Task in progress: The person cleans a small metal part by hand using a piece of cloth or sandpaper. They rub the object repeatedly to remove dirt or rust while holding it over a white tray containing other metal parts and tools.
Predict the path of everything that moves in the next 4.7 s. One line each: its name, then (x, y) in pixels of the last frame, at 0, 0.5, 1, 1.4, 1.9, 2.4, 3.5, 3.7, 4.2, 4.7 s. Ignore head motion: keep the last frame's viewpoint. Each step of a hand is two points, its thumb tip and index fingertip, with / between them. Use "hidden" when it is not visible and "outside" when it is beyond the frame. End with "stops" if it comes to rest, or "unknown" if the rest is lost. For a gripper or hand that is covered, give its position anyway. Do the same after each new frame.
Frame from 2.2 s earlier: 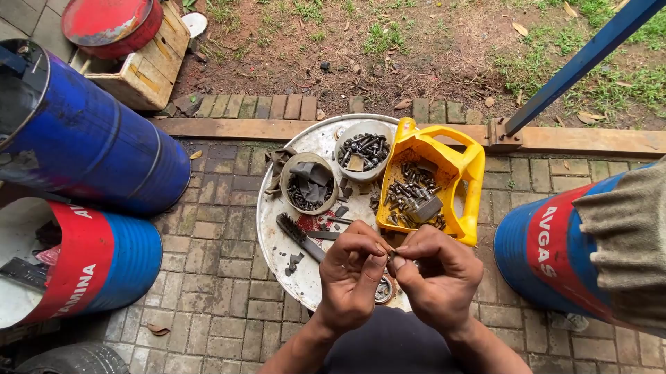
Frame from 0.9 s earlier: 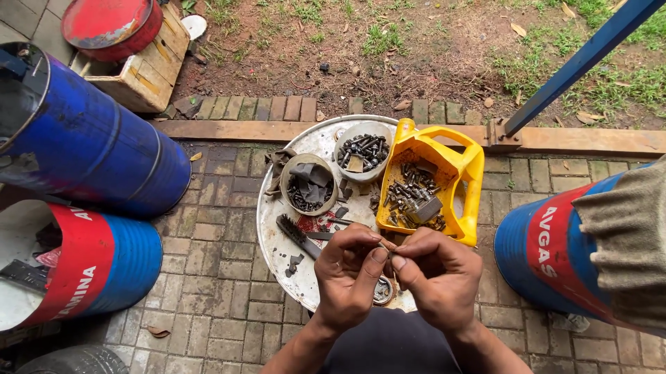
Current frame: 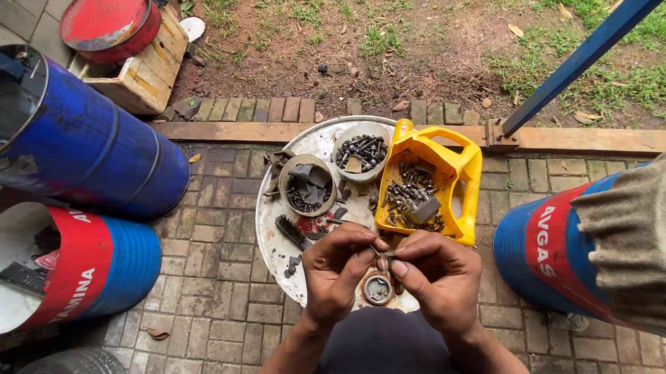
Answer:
small piece of sandpaper: (388, 255) (384, 253) (385, 253) (388, 255) (390, 250) (384, 254) (391, 256) (389, 258) (389, 252) (409, 245)
left hand: (369, 252)/(373, 240) (373, 250)/(376, 233) (374, 248)/(374, 233) (380, 250)/(379, 237) (378, 252)/(373, 235) (375, 250)/(372, 235) (380, 253)/(377, 243) (383, 250)/(380, 243) (379, 251)/(380, 240) (372, 250)/(372, 239)
right hand: (395, 265)/(400, 260) (384, 257)/(392, 254) (383, 258)/(392, 259) (386, 260)/(395, 261) (390, 252)/(400, 255) (383, 258)/(392, 261) (391, 259)/(397, 255) (390, 259)/(394, 261) (393, 251)/(399, 254) (411, 247)/(417, 248)

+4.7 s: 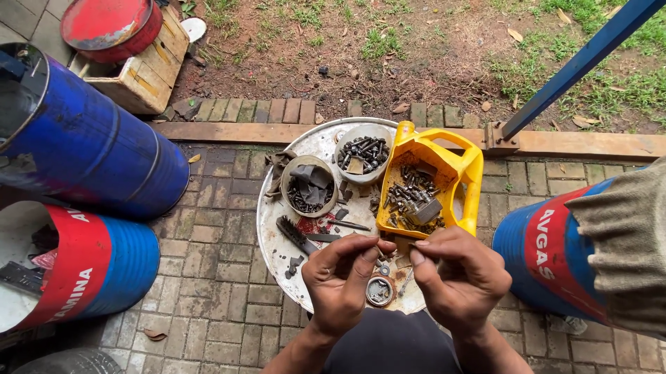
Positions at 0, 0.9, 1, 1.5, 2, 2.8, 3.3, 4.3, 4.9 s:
small piece of sandpaper: (413, 246) (388, 254) (389, 253) (388, 254) (395, 252) (386, 255) (388, 256) (383, 255) (387, 251)
right hand: (415, 249)/(421, 249) (390, 256)/(395, 257) (393, 255)/(397, 255) (391, 256)/(395, 256) (397, 256)/(402, 257) (389, 255)/(393, 257) (389, 260)/(396, 263) (386, 265)/(388, 255) (391, 255)/(395, 250)

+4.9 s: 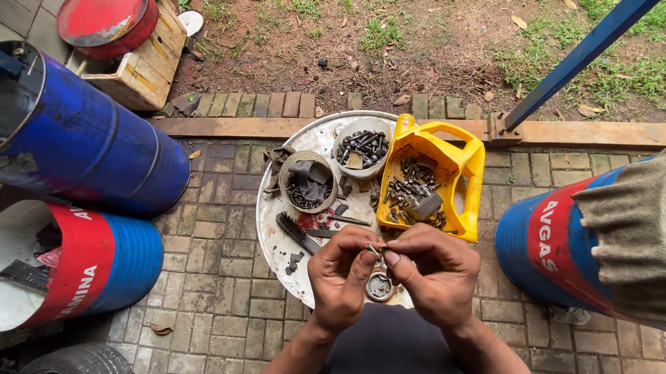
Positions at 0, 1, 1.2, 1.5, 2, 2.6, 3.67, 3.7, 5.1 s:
small piece of sandpaper: (384, 249) (387, 253) (386, 252) (385, 248) (399, 252) (386, 253) (380, 245) (380, 245) (394, 244)
left hand: (372, 254)/(374, 250) (377, 252)/(377, 249) (376, 250)/(376, 249) (374, 248)/(374, 245) (367, 246)/(370, 242) (371, 247)/(373, 244) (371, 242)/(376, 237) stops
right hand: (388, 254)/(392, 248) (390, 255)/(399, 256) (389, 253)/(398, 254) (388, 251)/(399, 254) (401, 260)/(410, 253) (394, 259)/(394, 251) (383, 251)/(397, 240) (381, 251)/(397, 244) (401, 246)/(415, 239)

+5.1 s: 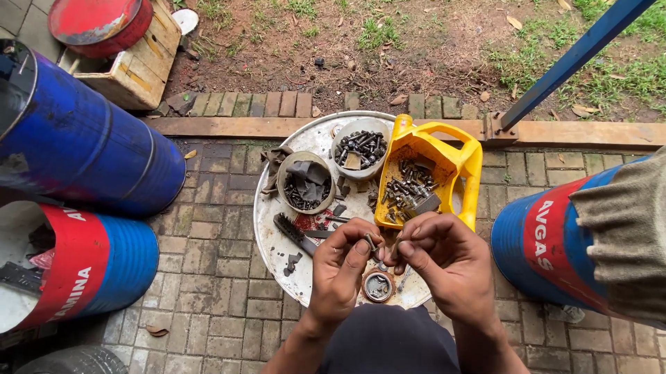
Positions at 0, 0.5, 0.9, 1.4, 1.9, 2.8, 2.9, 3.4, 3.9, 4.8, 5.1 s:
small piece of sandpaper: (395, 247) (382, 251) (383, 251) (387, 247) (387, 248) (384, 246) (384, 244) (383, 245) (397, 243) (384, 259) (383, 254)
left hand: (368, 243)/(379, 242) (368, 246)/(377, 243) (371, 247)/(380, 242) (373, 246)/(381, 242) (374, 246)/(382, 240) (371, 242)/(378, 238) (373, 242)/(378, 239) (371, 243)/(376, 239) (371, 246)/(380, 242) (365, 254)/(365, 246) (365, 253)/(369, 246)
right hand: (402, 249)/(416, 242) (385, 256)/(392, 252) (385, 257)/(394, 256) (389, 250)/(401, 248) (387, 254)/(399, 251) (384, 253)/(402, 257) (385, 248)/(402, 251) (384, 251)/(401, 253) (398, 246)/(414, 247) (387, 263)/(400, 258) (388, 260)/(396, 253)

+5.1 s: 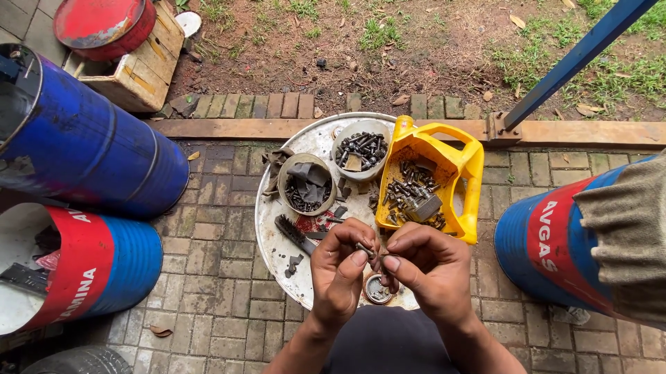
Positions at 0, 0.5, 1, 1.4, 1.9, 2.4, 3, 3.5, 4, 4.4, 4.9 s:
small piece of sandpaper: (381, 256) (382, 253) (394, 251) (370, 259) (371, 260) (388, 253) (376, 255) stops
left hand: (362, 255)/(366, 248) (370, 254)/(374, 250) (362, 254)/(372, 245) (358, 257)/(366, 250) (362, 257)/(370, 248) (365, 260)/(374, 253) (365, 254)/(379, 242) (365, 253)/(379, 243) (368, 255)/(383, 245) (371, 253)/(382, 243) (367, 248)/(379, 239)
right hand: (386, 262)/(393, 255) (384, 258)/(396, 257) (393, 256)/(404, 255) (374, 264)/(374, 258) (367, 270)/(368, 261) (392, 264)/(396, 251) (377, 263)/(383, 256) (378, 264)/(388, 259) stops

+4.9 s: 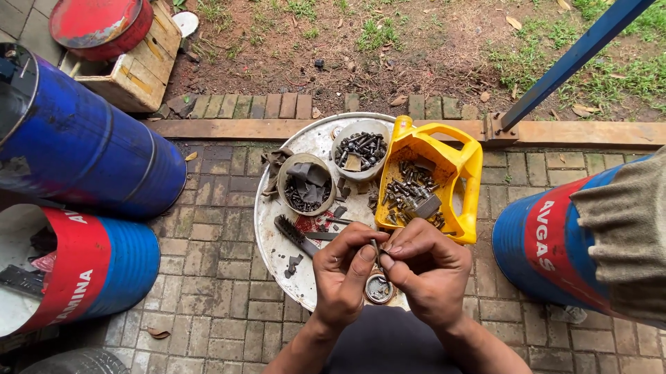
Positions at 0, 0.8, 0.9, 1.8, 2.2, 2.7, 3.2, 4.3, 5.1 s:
small metal bolt: (376, 250) (379, 256) (379, 257) (383, 257) stops
small piece of sandpaper: (382, 253) (388, 261) (387, 261) (389, 262) (393, 253) (395, 255) (395, 256) (405, 249) (398, 256)
left hand: (372, 249)/(383, 239) (374, 256)/(388, 242) (375, 256)/(389, 244) (380, 257)/(392, 245) (379, 253)/(389, 243) (381, 252)/(393, 242) (382, 254)/(392, 244) (383, 257)/(394, 247) (381, 252)/(392, 241)
right hand: (381, 259)/(395, 257) (385, 264)/(401, 266) (385, 264)/(401, 264) (387, 263)/(403, 267) (390, 256)/(405, 259) (391, 257)/(407, 261) (391, 258)/(407, 263) (402, 252)/(419, 257) (395, 261)/(411, 263)

